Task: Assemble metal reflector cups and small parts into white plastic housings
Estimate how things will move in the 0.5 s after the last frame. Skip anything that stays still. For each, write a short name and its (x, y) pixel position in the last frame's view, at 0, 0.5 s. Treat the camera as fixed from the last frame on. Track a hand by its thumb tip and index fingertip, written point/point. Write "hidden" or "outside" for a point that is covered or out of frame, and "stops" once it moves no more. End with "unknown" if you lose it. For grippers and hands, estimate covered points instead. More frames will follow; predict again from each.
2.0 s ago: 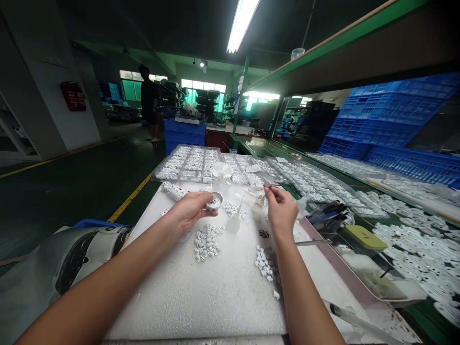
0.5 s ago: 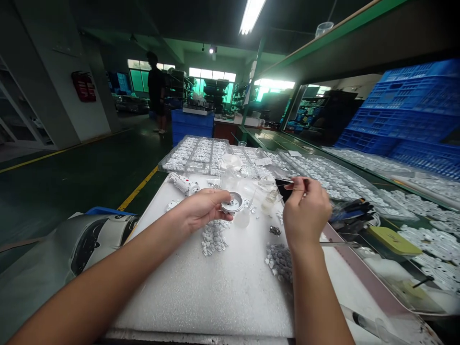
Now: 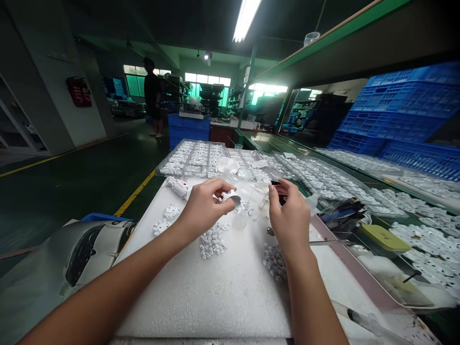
round white housing with metal cup: (231, 199) (244, 213)
thin metal pin: (270, 186) (247, 223)
left hand: (233, 200)/(237, 195) (245, 215)/(254, 206)
right hand: (269, 188)/(274, 181) (250, 211)/(248, 207)

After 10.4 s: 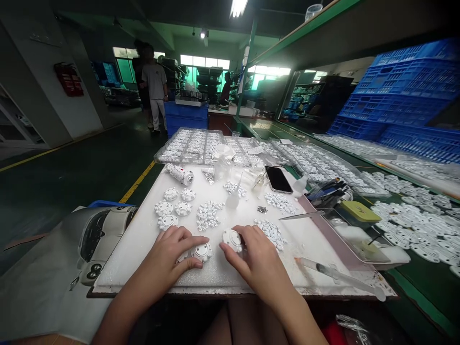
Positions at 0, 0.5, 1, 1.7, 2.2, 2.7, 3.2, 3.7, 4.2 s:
round white housing with metal cup: (231, 240) (222, 248) stops
left hand: (201, 256)/(210, 241) (199, 254)/(204, 238) (218, 259)/(219, 233) (177, 265)/(187, 231) (175, 267)/(190, 242) (188, 264)/(181, 233) (187, 270)/(185, 233) (195, 263)/(195, 234) (199, 257)/(206, 239)
right hand: (225, 244)/(231, 236) (224, 262)/(230, 235) (244, 267)/(247, 242) (237, 261)/(249, 236) (192, 264)/(198, 241) (203, 264)/(192, 244) (203, 264)/(200, 242) (230, 258)/(230, 234) (230, 256)/(226, 235)

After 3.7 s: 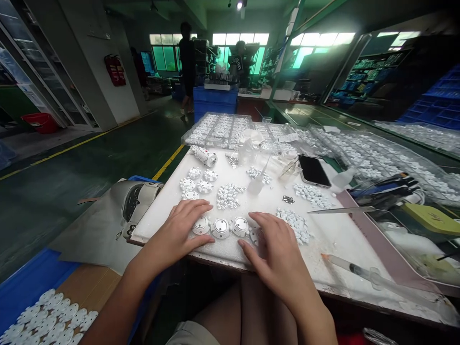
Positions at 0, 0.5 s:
left hand: (213, 236)/(215, 210) (217, 231)/(225, 217)

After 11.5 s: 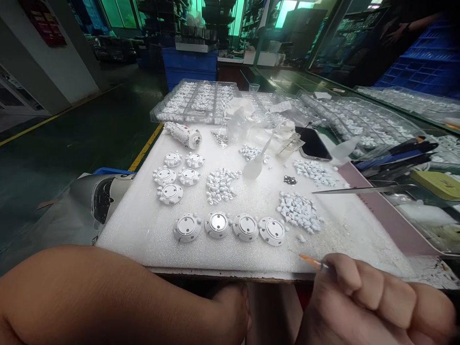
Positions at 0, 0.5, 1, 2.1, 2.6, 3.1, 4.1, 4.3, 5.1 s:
syringe with orange tip: hidden hidden (382, 284) (373, 283) (387, 302) (398, 285) (418, 254) stops
metal tweezers: (357, 190) (357, 190) (357, 190) (357, 190) (357, 190) (357, 190) (359, 188) (392, 179) (338, 193)

